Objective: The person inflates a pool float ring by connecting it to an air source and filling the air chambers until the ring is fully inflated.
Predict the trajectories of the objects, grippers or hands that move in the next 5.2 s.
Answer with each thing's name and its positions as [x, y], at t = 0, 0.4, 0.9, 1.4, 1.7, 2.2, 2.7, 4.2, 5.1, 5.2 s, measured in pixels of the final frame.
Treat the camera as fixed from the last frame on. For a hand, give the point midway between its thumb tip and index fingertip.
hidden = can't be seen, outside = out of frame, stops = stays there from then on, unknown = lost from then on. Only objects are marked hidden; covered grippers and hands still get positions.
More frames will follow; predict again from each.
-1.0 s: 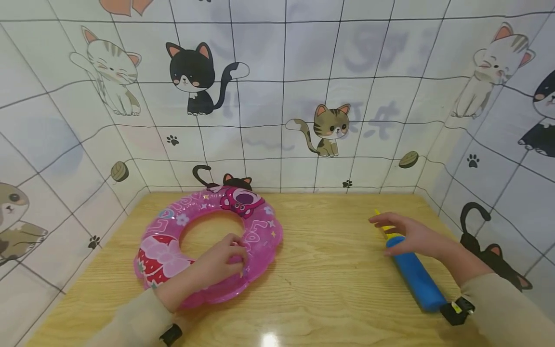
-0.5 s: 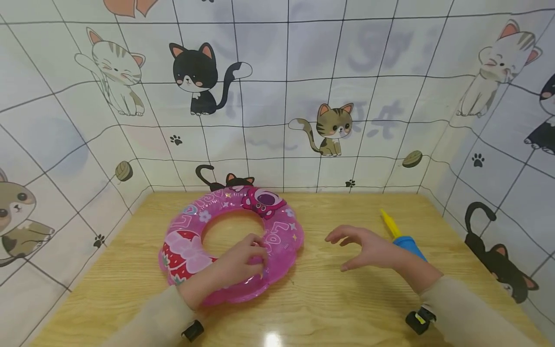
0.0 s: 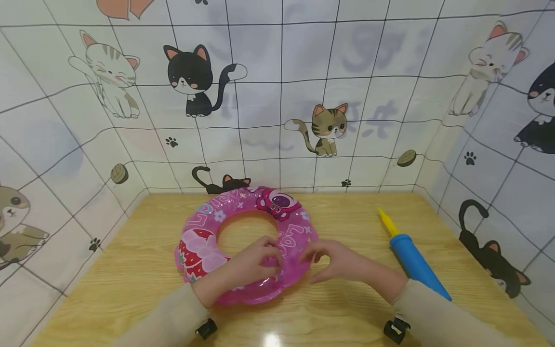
right hand: [308, 271] [297, 277] [288, 278] [288, 279] [289, 279] [291, 278] [291, 276] [283, 271] [292, 269] [293, 269]

